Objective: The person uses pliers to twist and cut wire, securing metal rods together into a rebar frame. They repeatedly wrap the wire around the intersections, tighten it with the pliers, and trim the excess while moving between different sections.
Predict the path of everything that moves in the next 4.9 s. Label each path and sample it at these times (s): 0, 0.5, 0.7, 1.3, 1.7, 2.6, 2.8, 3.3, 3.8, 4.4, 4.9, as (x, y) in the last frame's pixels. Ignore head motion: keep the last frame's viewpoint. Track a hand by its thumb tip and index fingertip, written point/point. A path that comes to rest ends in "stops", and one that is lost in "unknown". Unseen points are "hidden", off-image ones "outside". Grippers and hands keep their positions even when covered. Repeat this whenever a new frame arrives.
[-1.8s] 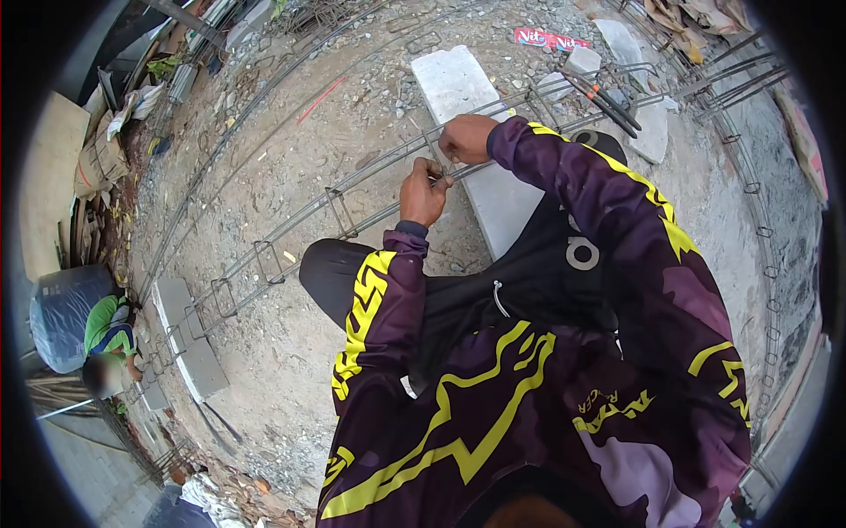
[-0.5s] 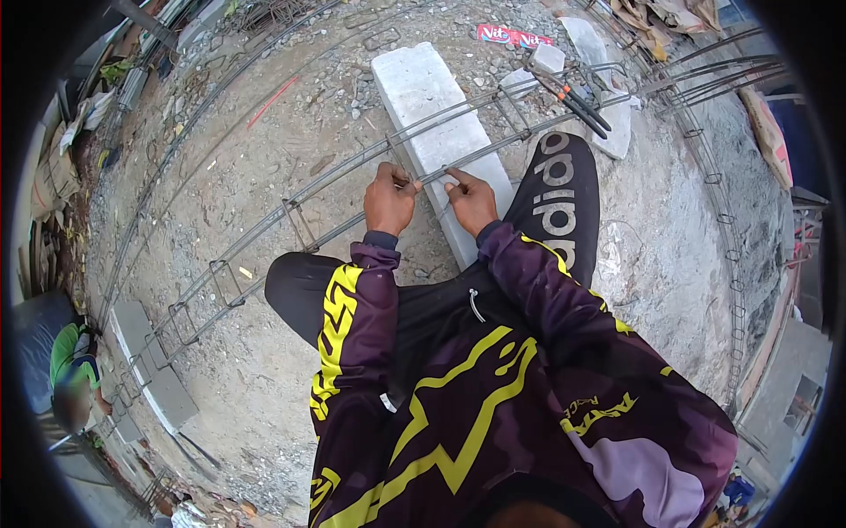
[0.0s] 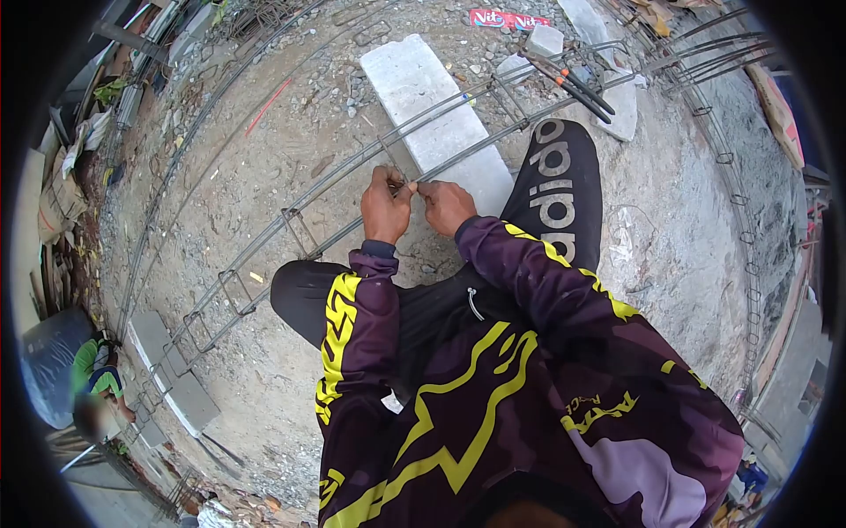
pliers with orange and black handles: (566, 79) (566, 79) (566, 79) hidden hidden (555, 74) (557, 74) (437, 142) (399, 179) (432, 190) (447, 234)
thin piece of tie wire: (415, 190) (415, 184) (424, 176) (415, 163) (401, 150) (431, 162) (431, 162) (431, 162) (431, 162) (431, 148) (475, 180)
left hand: (411, 186)/(396, 180) (406, 192)/(395, 179) (398, 203)/(398, 184) (387, 202)/(380, 171) (389, 194)/(375, 168) (410, 202)/(398, 193) (413, 199)/(400, 194) (412, 197)/(401, 191) (410, 197)/(404, 196) (408, 198)/(402, 195) (412, 165)/(402, 188)
right hand: (432, 199)/(419, 192) (416, 193)/(419, 195) (444, 193)/(438, 187) (417, 180)/(417, 174) (398, 166)/(392, 162) (566, 89)/(564, 70) (553, 89)/(545, 74) (484, 130)/(421, 135) (417, 156)/(384, 149) (453, 211)/(474, 194) (440, 259)/(458, 253)

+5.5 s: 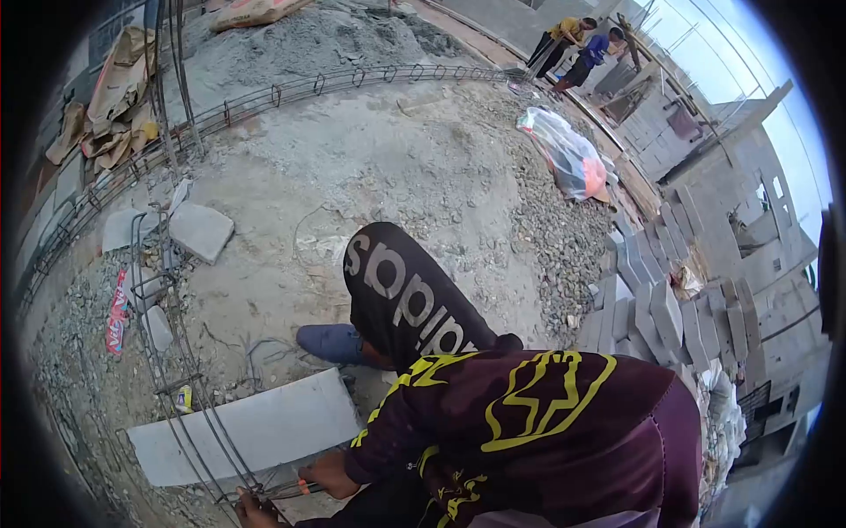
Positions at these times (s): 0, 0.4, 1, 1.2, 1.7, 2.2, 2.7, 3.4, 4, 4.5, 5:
pliers with orange and black handles: (301, 487) (304, 485) (295, 507) (292, 494) (286, 503) (227, 509) (231, 510) (212, 501) (246, 497) (263, 510) (258, 514)
left hand: (260, 500)/(261, 496) (237, 490)/(253, 498) (239, 491)/(252, 495) (241, 491)/(259, 496) (283, 506)/(251, 504) (231, 480)/(227, 485) (218, 486)/(197, 503) (230, 473)/(196, 503) (235, 463)/(220, 465) (251, 467)/(218, 488) (246, 477)/(221, 484)
right hand: (330, 486)/(309, 476) (326, 486)/(306, 478) (322, 507)/(323, 497) (323, 483)/(300, 465) (301, 480)/(319, 483) (204, 476)/(194, 481) (167, 450)/(162, 457) (172, 461)/(164, 462) (245, 465)/(226, 468) (280, 468)/(270, 452) (238, 458)/(225, 459)

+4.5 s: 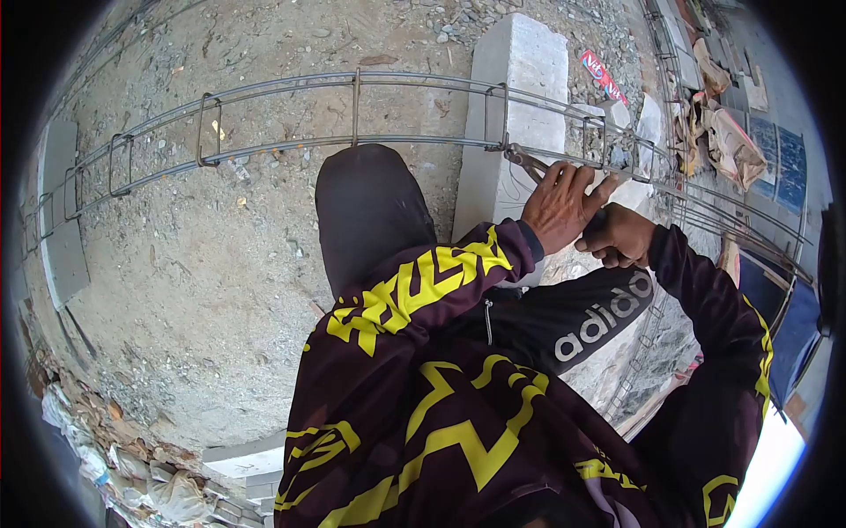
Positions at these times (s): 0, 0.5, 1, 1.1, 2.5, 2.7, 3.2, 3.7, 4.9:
pliers with orange and black handles: (545, 178) (548, 172) (547, 185) (541, 176) (523, 179) (523, 181) (565, 187) stops
thin piece of tie wire: hidden hidden hidden hidden (594, 172) (611, 177) (638, 208) (683, 233) (519, 87)
left hand: (582, 209)/(605, 173) (584, 199)/(601, 177) (575, 228)/(606, 206) (570, 232)/(602, 209) (561, 139)/(557, 145) (572, 139)/(568, 145) (595, 190)/(585, 198) (583, 219)/(572, 222) (493, 76)/(468, 79)
right hand: (582, 245)/(591, 244) (612, 220)/(623, 214) (586, 250)/(610, 228) (592, 244)/(604, 222) (559, 239)/(555, 221) (556, 241)/(557, 225) (614, 187)/(596, 168) (675, 160)/(656, 145) (510, 111)/(513, 112)

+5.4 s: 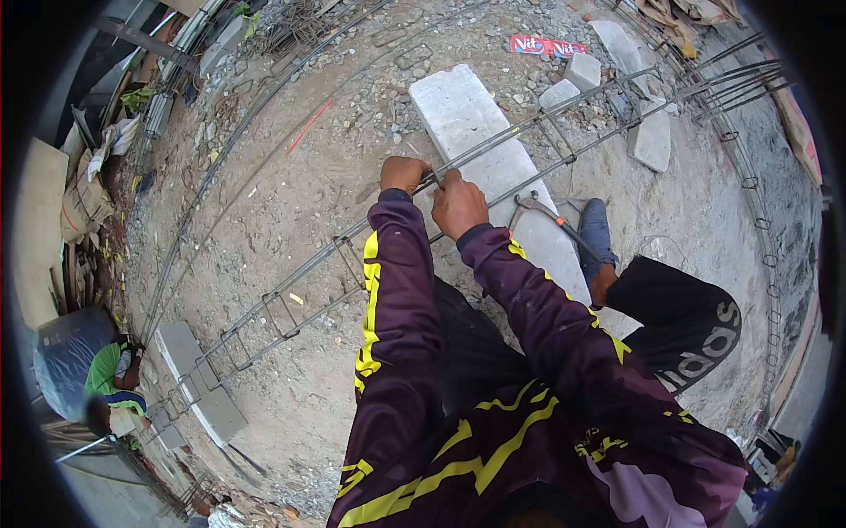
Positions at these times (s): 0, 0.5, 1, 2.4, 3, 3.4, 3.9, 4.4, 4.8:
pliers with orange and black handles: (542, 215) (542, 215) (542, 215) (542, 215) (542, 215) (542, 215) (557, 206) (513, 114) (433, 117)
left hand: (428, 168)/(421, 170) (427, 164)/(427, 169) (427, 168)/(420, 168) (442, 181)/(423, 163) (436, 180)/(398, 159) (443, 173)/(426, 164) (552, 232)/(538, 187) (441, 180)/(433, 183) (446, 176)/(445, 176)
right hand: (445, 195)/(449, 187) (440, 155)/(435, 147) (442, 164)/(448, 163) (436, 144)/(432, 143) (428, 151)/(433, 149) (548, 211)/(563, 196) (558, 247)/(561, 231) (548, 135)/(512, 113) (450, 71)/(401, 107)

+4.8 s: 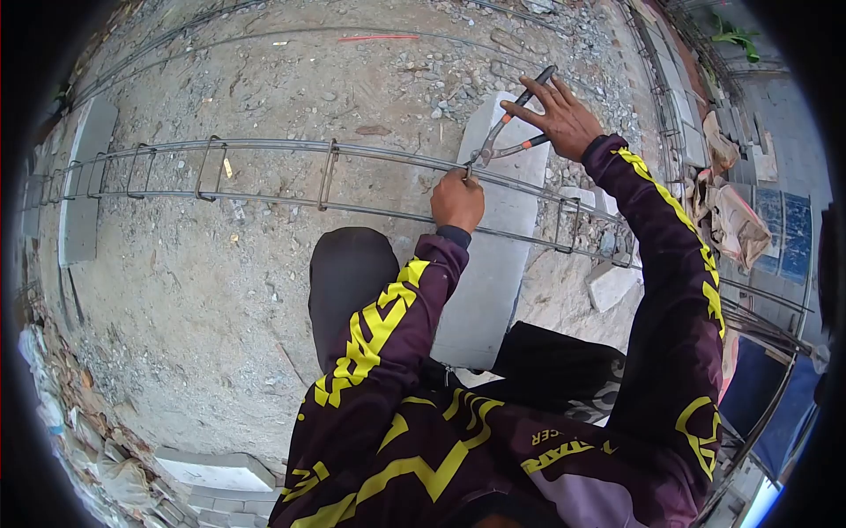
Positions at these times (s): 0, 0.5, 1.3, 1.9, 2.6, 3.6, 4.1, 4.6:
pliers with orange and black handles: (516, 132) (497, 121) (489, 116) (488, 121) (478, 125) (524, 159) (526, 112) (550, 112)
left hand: (473, 181)/(469, 180) (472, 179)/(467, 181) (471, 178)/(465, 180) (471, 178)/(464, 179) (470, 179)/(463, 181) (471, 188)/(467, 183) (525, 131)/(496, 92) (543, 120)/(514, 84)
right hand: (559, 117)/(504, 101) (530, 96)/(482, 94) (508, 85)/(484, 87) (498, 105)/(491, 103) (489, 111)/(483, 107) (535, 185)/(551, 176) (537, 103)/(520, 86) (556, 102)/(531, 83)

